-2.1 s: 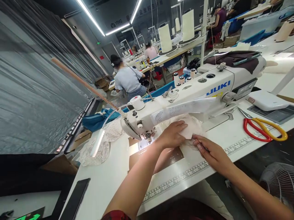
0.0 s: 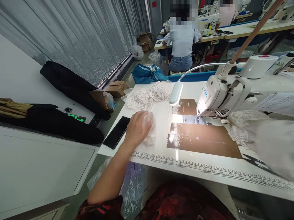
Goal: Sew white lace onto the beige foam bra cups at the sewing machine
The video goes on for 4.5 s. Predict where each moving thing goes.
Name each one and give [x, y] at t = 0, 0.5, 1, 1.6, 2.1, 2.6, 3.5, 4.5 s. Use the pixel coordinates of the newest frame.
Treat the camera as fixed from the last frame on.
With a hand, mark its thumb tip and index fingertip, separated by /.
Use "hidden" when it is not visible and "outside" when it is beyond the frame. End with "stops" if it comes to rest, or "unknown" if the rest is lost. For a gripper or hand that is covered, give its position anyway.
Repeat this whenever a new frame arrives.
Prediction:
bra cup with lace and sheer mesh: hidden [206, 167] [209, 177] [199, 162] [196, 148] [197, 162] [190, 163] [183, 114]
left hand: [152, 121]/[150, 113] [190, 166]/[197, 164] [203, 184]/[193, 138] [205, 170]/[199, 167] [201, 161]/[198, 145] [187, 173]/[185, 141] [193, 156]/[189, 157] [185, 120]/[183, 124]

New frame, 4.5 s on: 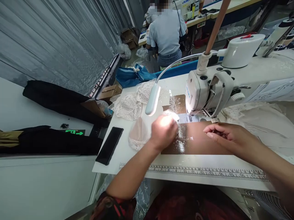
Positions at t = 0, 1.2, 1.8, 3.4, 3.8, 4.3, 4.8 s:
bra cup with lace and sheer mesh: [170, 119] [180, 126] [179, 124] [147, 135] [145, 140] stops
foam bra cup with white lace: hidden hidden hidden [218, 168] [188, 163] [187, 156] [186, 173]
left hand: [175, 123]/[174, 129] [189, 124]/[192, 122] [183, 126]/[183, 118] [162, 154]/[159, 139] [178, 175]/[176, 174] [170, 172]/[180, 158] [175, 175]/[177, 167]
right hand: [208, 134]/[205, 135] [203, 129]/[190, 124] [199, 128]/[190, 123] [215, 177]/[203, 166] [199, 166]/[192, 160] [194, 157]/[198, 159] [193, 163]/[188, 146]

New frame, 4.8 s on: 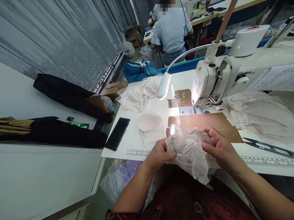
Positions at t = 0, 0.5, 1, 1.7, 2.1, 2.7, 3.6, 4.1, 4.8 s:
foam bra cup with white lace: [191, 153] [187, 143] [185, 142] [187, 144] [185, 144] [183, 154] [193, 157] [197, 154] [177, 112]
left hand: [180, 153]/[182, 149] [176, 144]/[179, 145] [190, 148]/[190, 138] [184, 143]/[183, 135] [170, 136]/[179, 135] [163, 138]/[179, 144] [194, 151]/[192, 147] [194, 141]/[196, 144] [182, 114]/[182, 120]
right hand: [197, 144]/[193, 132] [193, 141]/[191, 142] [193, 141]/[190, 140] [194, 145]/[190, 143] [197, 143]/[196, 146] [195, 149]/[191, 149] [193, 144]/[199, 152] [196, 142]/[197, 143] [209, 120]/[205, 122]

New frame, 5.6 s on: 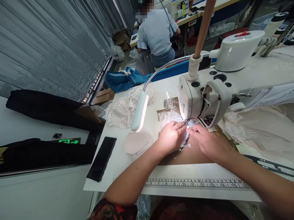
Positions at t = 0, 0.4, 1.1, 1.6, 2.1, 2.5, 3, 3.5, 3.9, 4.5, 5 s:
foam bra cup with white lace: [175, 128] [175, 128] [182, 164] [183, 157] [187, 156] [184, 152] [180, 143] [176, 143] [176, 141] stops
left hand: [187, 133]/[188, 128] [182, 130]/[185, 123] [181, 148]/[186, 138] [176, 133]/[167, 134] [188, 146]/[190, 139] [185, 141]/[187, 129] [184, 142]/[186, 138] [184, 142]/[184, 144] [188, 149]/[193, 144] [188, 149]/[193, 143] [185, 148]/[191, 139]
right hand: [200, 135]/[188, 130] [203, 136]/[188, 131] [196, 145]/[188, 144] [200, 144]/[191, 145] [202, 139]/[191, 134] [202, 137]/[191, 134] [202, 137]/[194, 137] [201, 144]/[194, 145] [207, 149]/[197, 150] [205, 145]/[197, 147] [204, 145]/[196, 147]

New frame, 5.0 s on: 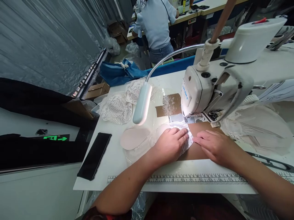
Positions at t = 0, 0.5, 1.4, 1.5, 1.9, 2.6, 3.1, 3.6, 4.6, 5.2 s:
foam bra cup with white lace: [175, 136] [172, 124] [174, 128] [176, 137] [177, 140] [175, 132] [173, 124] [171, 121] stops
left hand: [184, 144]/[190, 135] [181, 133]/[187, 128] [178, 130]/[175, 128] [179, 133]/[174, 135] [184, 136]/[185, 131] [181, 135]/[187, 127] [182, 133]/[187, 128] [184, 136]/[185, 128] [185, 137]/[185, 129] [187, 141]/[187, 134]
right hand: [203, 142]/[194, 143] [198, 133]/[190, 130] [199, 130]/[188, 127] [198, 131]/[188, 128] [198, 132]/[187, 129] [198, 130]/[187, 126] [198, 133]/[187, 129] [198, 129]/[188, 124] [196, 130]/[187, 125] [198, 133]/[189, 132]

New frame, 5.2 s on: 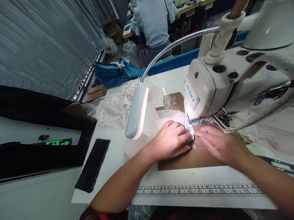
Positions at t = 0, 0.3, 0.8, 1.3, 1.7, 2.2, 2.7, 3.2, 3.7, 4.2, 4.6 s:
bra cup with lace and sheer mesh: [136, 147] [136, 147] [136, 147] [136, 147] [136, 147] [136, 147] [136, 147] [136, 147] [136, 147] [136, 152] outside
foam bra cup with white lace: [176, 123] [176, 123] [176, 122] [174, 119] [174, 119] [173, 118] [173, 119] [171, 116] [165, 113] [161, 123] [161, 123]
left hand: [193, 146]/[192, 138] [190, 144]/[191, 137] [190, 145]/[192, 138] [189, 142]/[190, 132] [188, 139]/[189, 133] [185, 130]/[185, 133] [186, 138]/[187, 133] [187, 135]/[188, 127] [172, 121]/[175, 116] [135, 140]/[130, 138] outside/[166, 190]
right hand: [205, 137]/[195, 135] [206, 138]/[193, 136] [203, 138]/[191, 134] [204, 134]/[192, 127] [204, 135]/[191, 130] [197, 132]/[190, 125] [195, 136]/[190, 134] [197, 136]/[190, 129] [199, 135]/[190, 131] stops

